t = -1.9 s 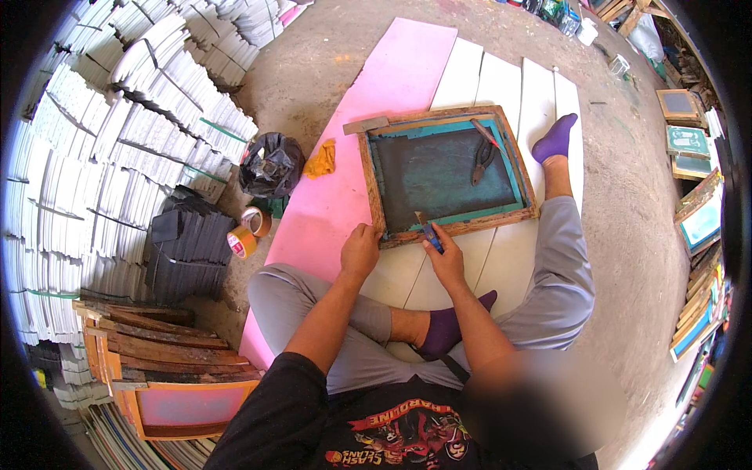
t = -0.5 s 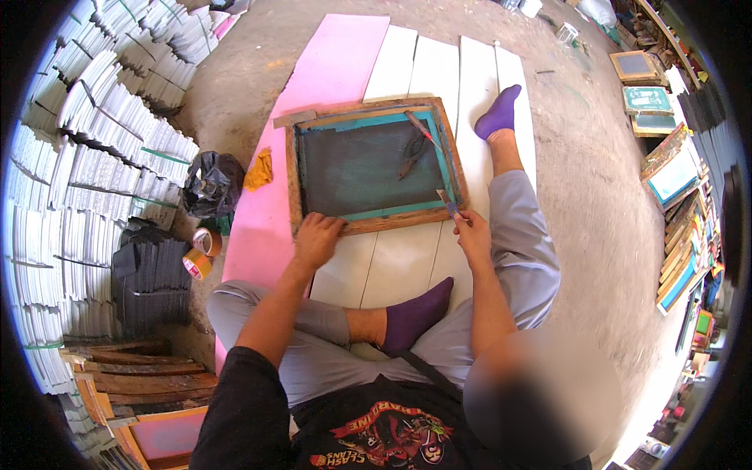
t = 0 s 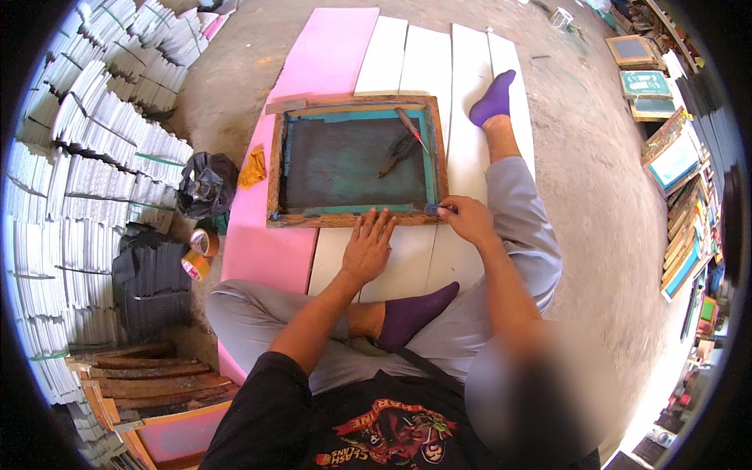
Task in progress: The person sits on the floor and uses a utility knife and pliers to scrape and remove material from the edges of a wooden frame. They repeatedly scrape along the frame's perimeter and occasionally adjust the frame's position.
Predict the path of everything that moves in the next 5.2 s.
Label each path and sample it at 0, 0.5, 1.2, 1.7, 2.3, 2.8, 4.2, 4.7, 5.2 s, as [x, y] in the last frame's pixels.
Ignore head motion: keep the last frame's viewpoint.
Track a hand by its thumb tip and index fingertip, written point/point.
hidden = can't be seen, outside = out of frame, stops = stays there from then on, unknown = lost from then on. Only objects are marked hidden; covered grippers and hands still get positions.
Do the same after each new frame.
blue utility knife: [437, 209] [454, 214] [445, 219] [443, 219] [441, 220] [438, 215] [457, 180] [444, 193] [439, 192]
left hand: [387, 248]/[393, 218] [391, 255]/[392, 222] [389, 257]/[390, 225] [392, 254]/[392, 224] [392, 250]/[393, 221] [388, 248]/[391, 220] [408, 237]/[408, 234] [413, 228]/[415, 220] [406, 225]/[405, 222]
right hand: [440, 211]/[444, 207] [461, 212]/[461, 210] [452, 217]/[453, 215] [448, 218]/[452, 216] [446, 219]/[450, 218] [444, 213]/[447, 210] [468, 180]/[468, 182] [452, 193]/[456, 194] [445, 193]/[450, 195]

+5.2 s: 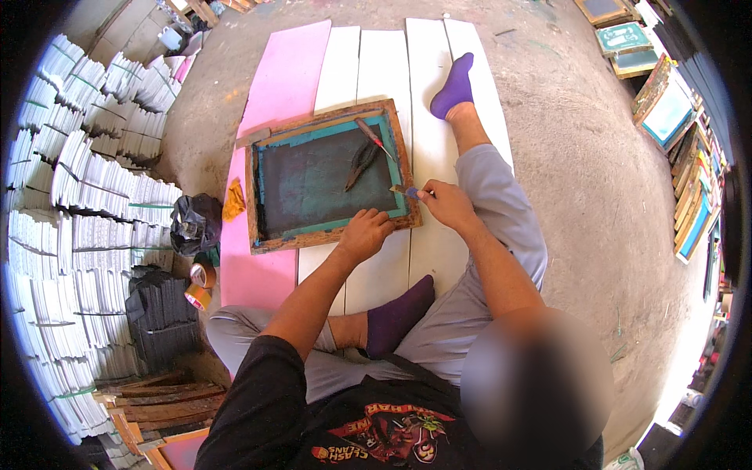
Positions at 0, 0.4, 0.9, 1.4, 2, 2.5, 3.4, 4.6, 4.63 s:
blue utility knife: [414, 193] [417, 195] [411, 197] [369, 223] [347, 250] [331, 268] [299, 245] [209, 213] [210, 213]
thin dark strip of tape: hidden hidden hidden [325, 251] [309, 252] [308, 250] [283, 254] [212, 232] [213, 232]
left hand: [386, 231]/[386, 228] [390, 228]/[387, 222] [365, 243]/[360, 237] [334, 267]/[330, 263] [326, 249]/[328, 259] [316, 251]/[316, 263] [290, 259]/[288, 262] [206, 235]/[207, 234] [207, 233]/[208, 233]
right hand: [420, 193]/[427, 194] [424, 196]/[431, 195] [412, 202]/[422, 198] [356, 235]/[375, 238] [336, 260]/[342, 264] [318, 278]/[326, 280] [285, 254]/[291, 257] [214, 216]/[219, 213] [215, 216]/[220, 213]

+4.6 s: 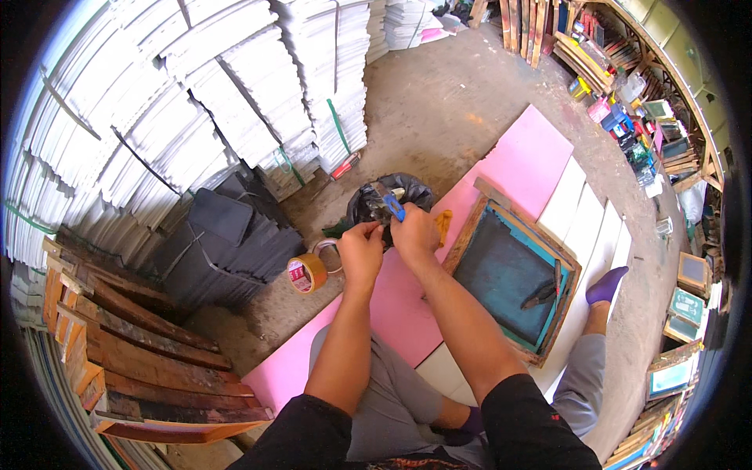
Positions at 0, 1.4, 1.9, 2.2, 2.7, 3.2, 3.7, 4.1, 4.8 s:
blue utility knife: [392, 207] [482, 291] [473, 343] [468, 338] [467, 338] [467, 341] [470, 340] [471, 338] [454, 324]
thin dark strip of tape: hidden hidden hidden hidden hidden hidden [450, 311] [437, 304] [399, 292]
left hand: [381, 227]/[376, 224] [401, 230]/[387, 235] [453, 314]/[452, 307] [449, 313]/[450, 307] [459, 320]/[453, 314] [459, 319]/[456, 313] [448, 313]/[441, 308] [434, 305]/[428, 300] [385, 286]/[381, 292]
right hand: [397, 217]/[403, 218] [476, 296]/[477, 290] [472, 350]/[475, 339] [469, 345]/[472, 333] [466, 344]/[470, 332] [466, 345]/[470, 333] [468, 345]/[472, 336] [467, 342]/[470, 335] [452, 332]/[454, 326]

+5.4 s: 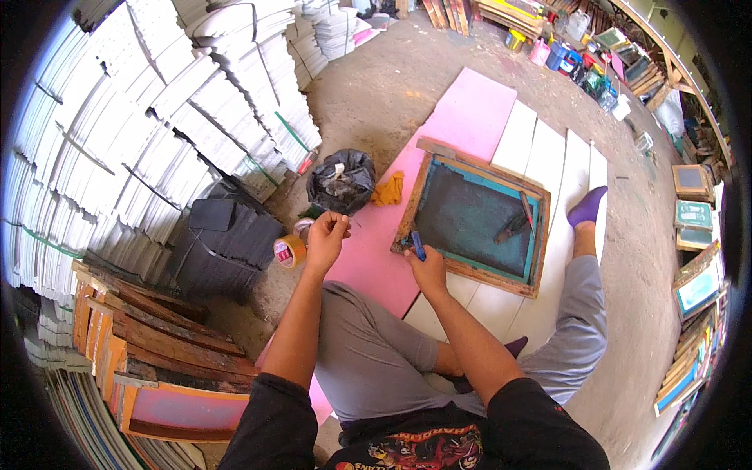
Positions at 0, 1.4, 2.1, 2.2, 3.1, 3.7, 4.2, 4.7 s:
blue utility knife: [418, 246] [423, 263] [423, 265] [423, 265] [419, 268] [414, 270] stops
thin dark strip of tape: [350, 223] [330, 181] [334, 187] [333, 186] [332, 183] [331, 189] hidden hidden
left hand: [344, 215]/[345, 224] [331, 191]/[334, 181] [335, 188]/[333, 189] [333, 188]/[332, 188] [334, 184]/[331, 185] [331, 190]/[329, 193] [332, 190]/[325, 192] [384, 253]/[389, 245]
right hand: [407, 254]/[414, 254] [412, 268]/[416, 267] [413, 272]/[416, 268] [413, 273]/[416, 269] [410, 275]/[414, 273] stops

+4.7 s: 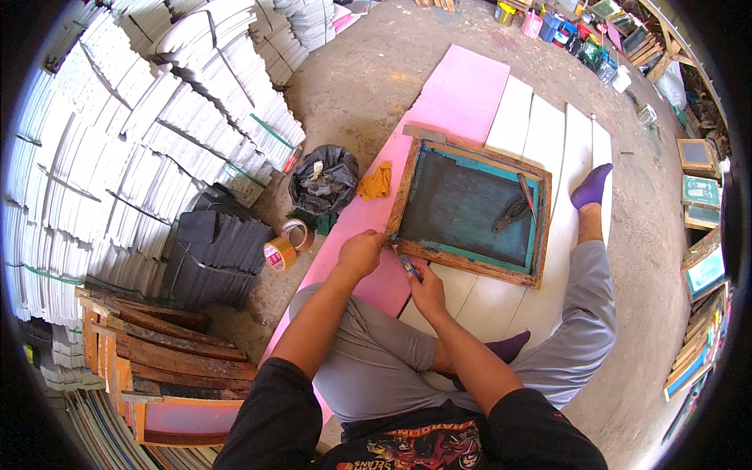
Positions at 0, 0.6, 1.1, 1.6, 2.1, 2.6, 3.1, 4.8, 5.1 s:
blue utility knife: [409, 267] [410, 265] [405, 265] [398, 261] [391, 260] [384, 269] [391, 264] [417, 261] [394, 248]
left hand: [378, 247]/[383, 238] [382, 247]/[384, 245] [381, 249]/[381, 247] [381, 250]/[382, 247] [381, 248]/[380, 244] [374, 233]/[370, 229] [324, 190]/[320, 192] [393, 201]/[389, 203] [367, 218]/[363, 220]
right hand: [409, 274]/[412, 264] [409, 273]/[412, 263] [405, 276]/[408, 266] [395, 273]/[399, 266] [388, 271]/[393, 263] [384, 279]/[389, 271] [392, 277]/[396, 268] [420, 274]/[420, 264] [398, 261]/[398, 251]

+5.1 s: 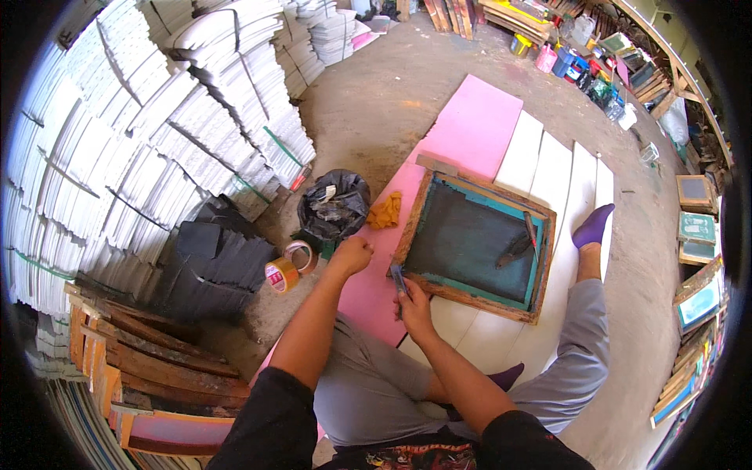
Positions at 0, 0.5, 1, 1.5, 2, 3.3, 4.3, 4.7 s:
wooden screen printing frame: [476, 243] [476, 243] [473, 242] [471, 243] [480, 245] [459, 252] [478, 261] [489, 266]
blue utility knife: [398, 280] [368, 244] [346, 249] [290, 245] [301, 254] stops
left hand: [370, 246]/[366, 247] [365, 258]/[365, 251] [336, 261]/[337, 256] [293, 256]/[285, 257] [396, 279]/[374, 273] [426, 297]/[395, 273] [403, 289]/[387, 283] [409, 278]/[400, 273]
right hand: [399, 292]/[399, 281] [365, 254]/[366, 249] [392, 278]/[398, 263] [390, 288]/[394, 275] [484, 315]/[498, 299] [520, 274]/[533, 264] [507, 301]/[522, 301] [501, 316]/[520, 308]

